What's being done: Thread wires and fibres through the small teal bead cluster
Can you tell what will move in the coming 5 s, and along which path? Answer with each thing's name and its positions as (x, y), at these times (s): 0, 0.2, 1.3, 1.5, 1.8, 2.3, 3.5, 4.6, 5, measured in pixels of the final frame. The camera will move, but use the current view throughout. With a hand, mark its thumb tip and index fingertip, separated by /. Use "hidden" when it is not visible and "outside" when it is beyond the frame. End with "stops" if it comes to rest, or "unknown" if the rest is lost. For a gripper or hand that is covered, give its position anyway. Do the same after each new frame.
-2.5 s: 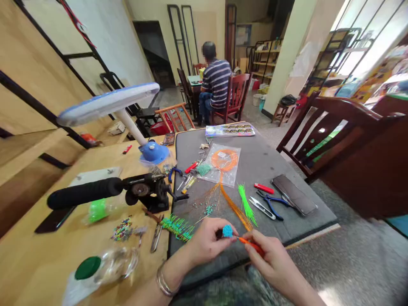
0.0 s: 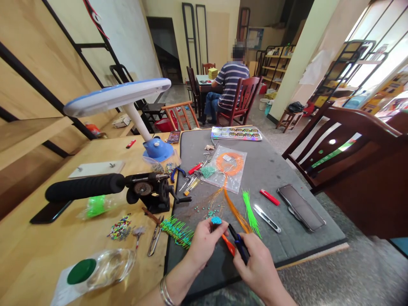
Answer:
teal bead cluster: (216, 221) (216, 220) (224, 231) (226, 231) (228, 232) (222, 229) (221, 228) (213, 220) (223, 226)
blue-handled long-nose pliers: (238, 242) (239, 243) (245, 237) (259, 237) (282, 220) stops
silver thread snips: (268, 219) (268, 219) (268, 219) (268, 219) (268, 219) (263, 212) hidden (272, 233) (272, 233)
red lighter: (270, 197) (270, 197) (270, 197) (270, 197) (270, 197) (270, 197) (270, 197) (267, 191) (242, 235)
left hand: (228, 222)/(228, 228) (229, 222)/(228, 229) (234, 235)/(235, 241) (234, 235)/(234, 240) (235, 238)/(236, 242) (235, 234)/(233, 239) (233, 234)/(231, 236) (223, 223)/(222, 229) (229, 227)/(232, 232)
right hand: (239, 250)/(234, 240) (239, 250)/(234, 240) (244, 245)/(239, 245) (258, 243)/(254, 244) (282, 223)/(282, 217) (268, 218)/(267, 222) (238, 238)/(238, 251) (264, 194)/(261, 197) (241, 218)/(236, 240)

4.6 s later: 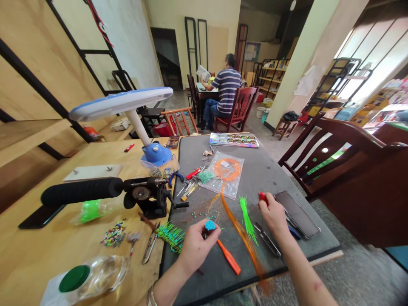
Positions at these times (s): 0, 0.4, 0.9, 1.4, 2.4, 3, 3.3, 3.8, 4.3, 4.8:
teal bead cluster: (210, 225) (220, 232) (222, 234) (221, 234) (217, 234) (218, 230) (220, 233) (217, 235) (217, 237) (214, 240)
red lighter: (263, 197) (238, 241) (235, 241) (235, 241) (261, 216) (263, 222) stops
left hand: (220, 228)/(219, 235) (226, 232)/(228, 238) (225, 235)/(228, 240) (224, 235)/(227, 240) (228, 236)/(226, 243) (226, 235)/(225, 225) (226, 239)/(226, 230) (226, 242)/(226, 243) (226, 244)/(226, 243) (225, 250)/(222, 251)
right hand: (260, 200)/(258, 203) (237, 224)/(232, 246) (235, 226)/(234, 247) (235, 225)/(233, 246) (261, 216)/(260, 214) (235, 238)/(229, 224) (230, 239)/(222, 234) (232, 242)/(228, 241) (230, 244)/(227, 246) (227, 247)/(223, 246)

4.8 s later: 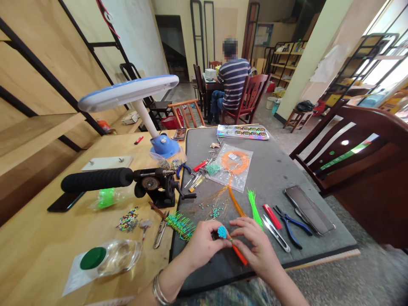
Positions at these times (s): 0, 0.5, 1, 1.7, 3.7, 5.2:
teal bead cluster: (222, 232) (221, 235) (194, 227) (185, 231) (250, 205) (243, 219)
left hand: (232, 242)/(230, 243) (229, 244)/(228, 244) (205, 233)/(203, 236) (193, 233)/(194, 239) (253, 211)/(251, 213) (258, 232)/(251, 233)
right hand: (235, 239)/(231, 239) (235, 242)/(230, 243) (225, 250)/(221, 253) (212, 255)/(210, 259) (291, 286)/(278, 278) (255, 212)/(256, 219)

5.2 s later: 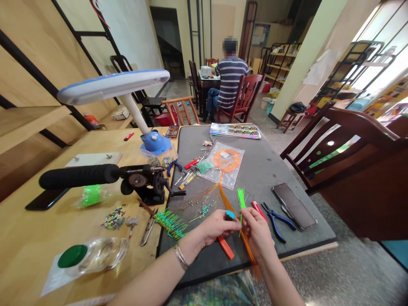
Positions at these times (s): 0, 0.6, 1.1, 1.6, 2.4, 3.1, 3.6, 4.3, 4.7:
teal bead cluster: (230, 215) (222, 216) (222, 219) (221, 216) (210, 210) (209, 205) stops
red lighter: (258, 210) (258, 210) (258, 210) (258, 210) (260, 204) (229, 219) (226, 217) stops
single green fibre: (241, 224) (237, 229) (232, 221) (230, 219) (222, 214) hidden hidden hidden hidden
left hand: (244, 227)/(238, 228) (236, 227)/(233, 230) (237, 228)/(227, 232) (237, 225)/(228, 230) (224, 213)/(220, 215) (221, 204)/(221, 205) stops
right hand: (242, 208)/(243, 215) (246, 196)/(247, 199) (231, 214)/(235, 222) (230, 215)/(232, 223) (258, 204)/(257, 208) (229, 205)/(224, 222) (228, 205)/(222, 214) stops

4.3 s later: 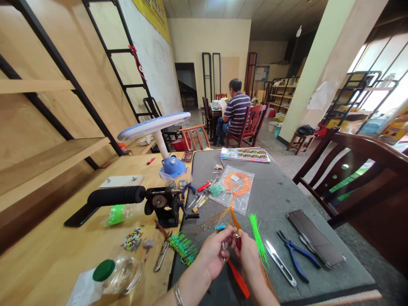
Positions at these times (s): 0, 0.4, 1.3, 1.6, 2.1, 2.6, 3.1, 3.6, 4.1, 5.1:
red lighter: (238, 242) (238, 242) (237, 242) (237, 242) (237, 243) (237, 243) (264, 238) (271, 234) (274, 237) (274, 237)
left hand: (232, 227)/(234, 230) (233, 227)/(234, 231) (232, 227)/(233, 231) (232, 227)/(232, 230) (231, 227)/(233, 230) (231, 227)/(232, 230) (230, 231)/(230, 235) (231, 233)/(231, 236) (235, 235)/(235, 235) (236, 238)/(237, 239)
right hand: (239, 230)/(231, 242) (238, 229)/(232, 241) (237, 230)/(231, 240) (235, 231)/(230, 240) (235, 231)/(230, 240) (237, 228)/(230, 241) (265, 226)/(259, 235) (264, 232)/(265, 229) (240, 239)/(236, 245) (236, 244)/(238, 252)

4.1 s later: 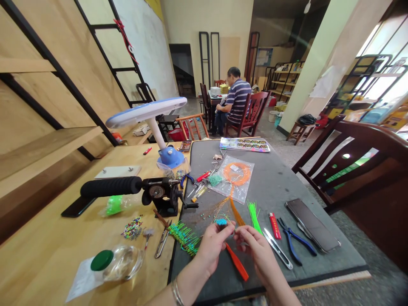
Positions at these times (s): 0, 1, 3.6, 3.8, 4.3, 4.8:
teal bead cluster: (221, 222) (223, 223) (224, 211) stops
red lighter: (275, 226) (275, 226) (238, 228) stops
left hand: (234, 224)/(234, 223) (236, 227)/(236, 228) (236, 213)/(237, 215) stops
right hand: (240, 228)/(236, 233) (235, 233)/(238, 240) (240, 217)/(233, 228) stops

